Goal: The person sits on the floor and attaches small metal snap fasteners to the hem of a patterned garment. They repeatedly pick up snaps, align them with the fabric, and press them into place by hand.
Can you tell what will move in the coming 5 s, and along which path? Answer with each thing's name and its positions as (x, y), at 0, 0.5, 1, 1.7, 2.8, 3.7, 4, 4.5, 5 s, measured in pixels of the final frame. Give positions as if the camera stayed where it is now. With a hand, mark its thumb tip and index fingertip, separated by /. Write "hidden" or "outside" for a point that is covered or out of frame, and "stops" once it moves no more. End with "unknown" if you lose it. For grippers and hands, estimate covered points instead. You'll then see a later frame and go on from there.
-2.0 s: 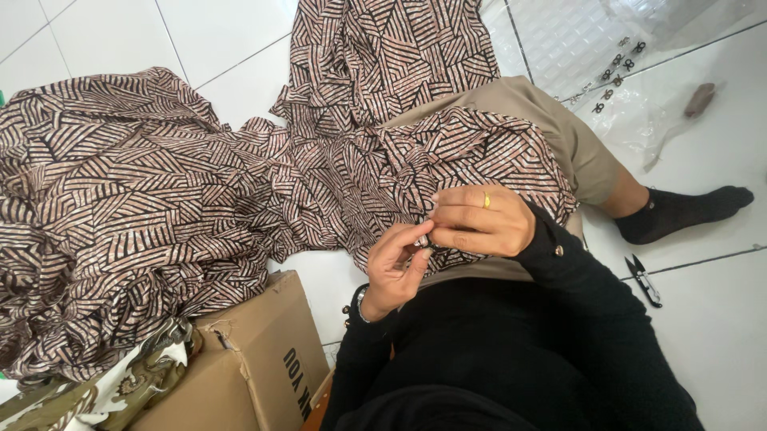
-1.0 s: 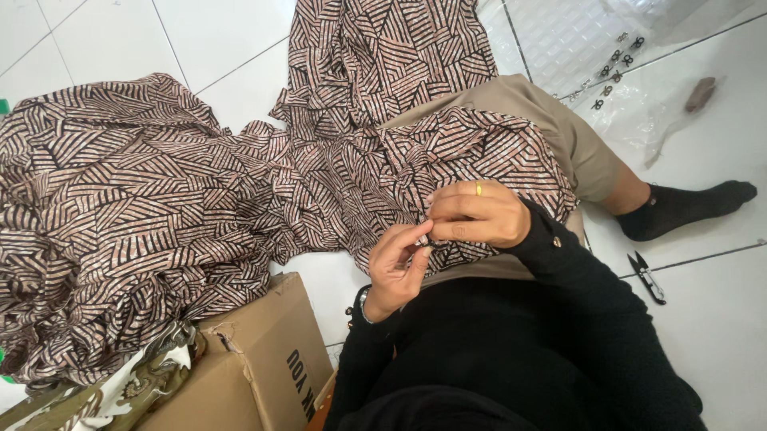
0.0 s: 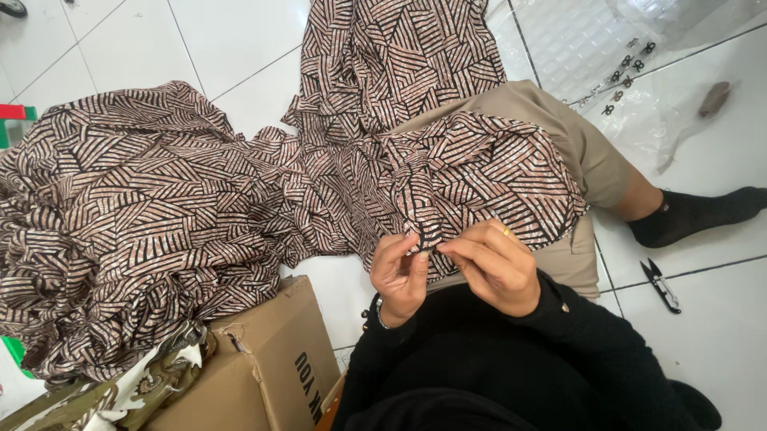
patterned garment: (453, 189) (454, 188) (453, 191) (441, 191) (369, 202) (362, 206) (376, 203) (394, 199) (378, 200)
sewing needle with thread: hidden hidden hidden (448, 249) (418, 215) (445, 209) hidden hidden hidden
left hand: (425, 254)/(415, 237) (427, 252)/(419, 236) (427, 252)/(416, 235) (419, 243)/(409, 220) (413, 215)/(418, 232) (392, 209)/(402, 219) (394, 212)/(399, 226) (418, 215)/(401, 213) (389, 211)/(385, 219)
right hand: (448, 249)/(446, 240) (450, 249)/(446, 241) (449, 252)/(444, 241) (465, 254)/(461, 248) (439, 208)/(425, 208) (494, 206)/(495, 206) (635, 168)/(634, 168) (633, 265)/(648, 263) (745, 377)/(762, 362)

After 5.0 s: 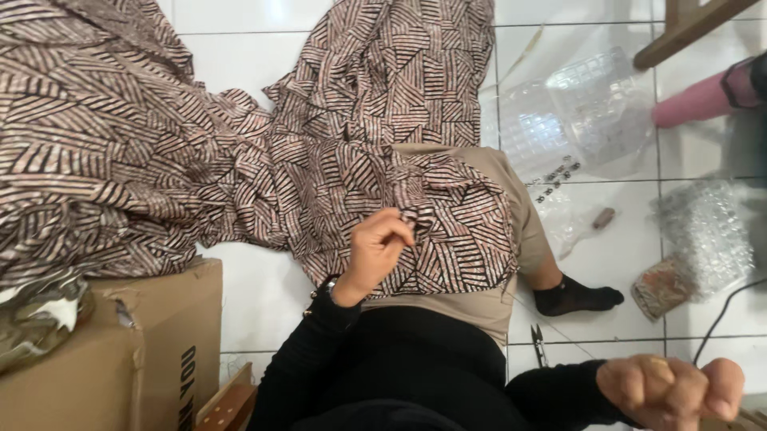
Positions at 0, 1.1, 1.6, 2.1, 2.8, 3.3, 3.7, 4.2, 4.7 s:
patterned garment: (405, 213) (411, 213) (419, 213) (418, 211) (422, 214) (418, 213) (417, 216) (441, 216) (431, 213)
sewing needle with thread: hidden (458, 251) (432, 328) (455, 248) hidden hidden hidden hidden hidden
left hand: (410, 227)/(409, 233) (438, 249)/(435, 242) (445, 258)/(452, 254) (433, 256)/(435, 262) (442, 251)/(447, 250) (437, 244)/(444, 246) (409, 227)/(416, 232) (410, 237)/(398, 224) (395, 229)/(398, 222)
right hand: (697, 424)/(709, 412) (466, 262)/(467, 263) (450, 312)/(452, 312) (484, 249)/(469, 244) (472, 259)/(461, 247) (461, 245)/(455, 243) (631, 263)/(650, 270) (639, 320)/(649, 330) (594, 253)/(600, 246)

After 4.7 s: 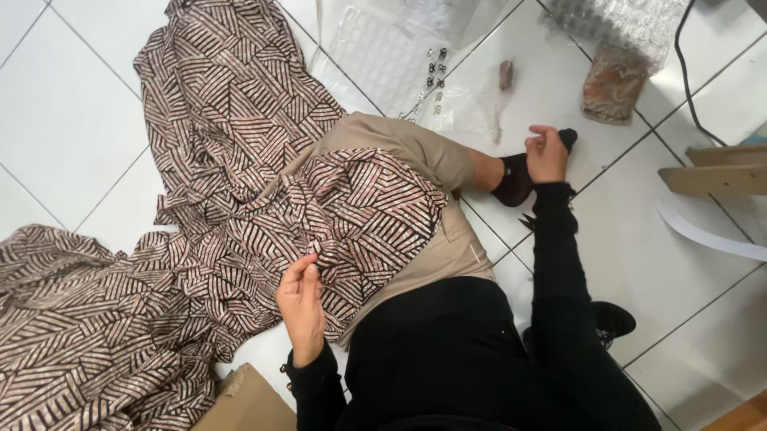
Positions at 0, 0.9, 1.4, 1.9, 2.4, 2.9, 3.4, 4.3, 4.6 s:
patterned garment: (336, 227) (355, 212) (348, 212) (349, 215) (352, 214) (360, 221) (334, 230) outside outside
left hand: (312, 268)/(312, 259) (375, 251)/(377, 232) (365, 259)/(367, 240) (364, 259)/(366, 240) (367, 258)/(369, 240) (304, 218)/(269, 204) (275, 229)/(248, 227) (2, 428)/outside (28, 377)/(27, 386)
right hand: (522, 139)/(525, 126) (460, 210)/(467, 189) (412, 238)/(374, 235) (406, 238)/(373, 239) (412, 239)/(382, 238) (437, 209)/(454, 165) (443, 218)/(446, 201) (447, 158)/(451, 167) (441, 160)/(444, 169)

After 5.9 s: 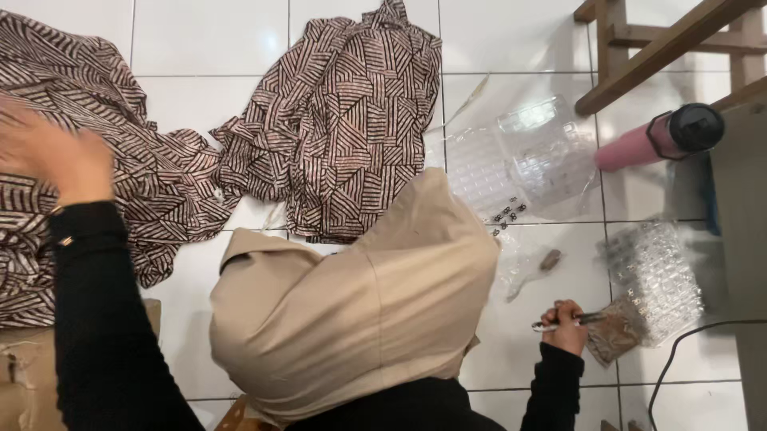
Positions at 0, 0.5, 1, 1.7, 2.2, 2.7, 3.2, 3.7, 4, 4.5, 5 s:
patterned garment: (342, 126) (349, 116) (329, 99) stops
black thread snips: (572, 321) (542, 278) (475, 142) (417, 117) (402, 125) (385, 134) stops
left hand: (75, 134)/(4, 105) (364, 213)/(372, 159) (421, 135)/(446, 124) (298, 93)/(306, 101) (312, 102)/(326, 109) (269, 98)/(284, 97) (316, 108)/(333, 115) (275, 95)/(289, 101) (315, 112)/(315, 103) (330, 127)/(330, 114) (323, 116)/(321, 106)
right hand: (570, 283)/(568, 285) (535, 249)/(530, 257) (473, 123)/(469, 126) (407, 126)/(418, 117) (345, 130)/(343, 124) (435, 92)/(431, 90) (358, 114)/(351, 112) (359, 134)/(360, 136) (348, 126)/(346, 113) (350, 127)/(349, 121) (352, 119)/(355, 115)

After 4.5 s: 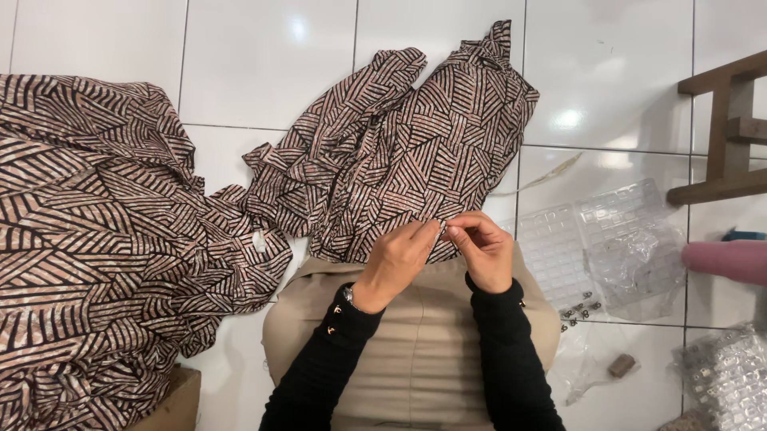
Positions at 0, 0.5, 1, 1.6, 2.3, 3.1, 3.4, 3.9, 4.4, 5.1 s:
left hand: (432, 236)/(436, 223) (429, 228)/(431, 219) (434, 233)/(435, 225) (433, 236)/(434, 228) (424, 229)/(425, 221) (432, 237)/(433, 230) (433, 239)/(434, 231) (419, 228)/(417, 222) (425, 233)/(424, 228) (429, 234)/(427, 225)
right hand: (451, 230)/(450, 223) (456, 223)/(459, 218) (448, 228)/(446, 222) (449, 244)/(450, 237) (444, 242)/(442, 235) (453, 249)/(453, 241) (450, 250)/(450, 242) (453, 239)/(453, 239) (447, 234)/(437, 226) (448, 240)/(448, 235)

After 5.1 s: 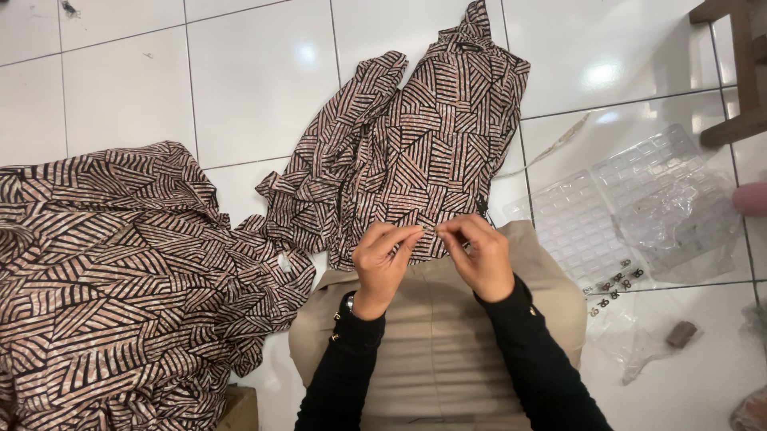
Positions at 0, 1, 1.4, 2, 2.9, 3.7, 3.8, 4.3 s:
left hand: (420, 233)/(415, 225) (422, 234)/(419, 228) (417, 233)/(413, 228) (415, 233)/(411, 228) (420, 238)/(414, 228) (426, 242)/(423, 235) (430, 246)/(424, 239) (427, 240)/(421, 235)
right hand: (444, 235)/(444, 229) (443, 246)/(441, 243) (449, 238)/(447, 220) (458, 229)/(451, 204) (437, 243)/(436, 239) (439, 253)/(435, 248) (445, 244)/(441, 237) (444, 242)/(442, 236)

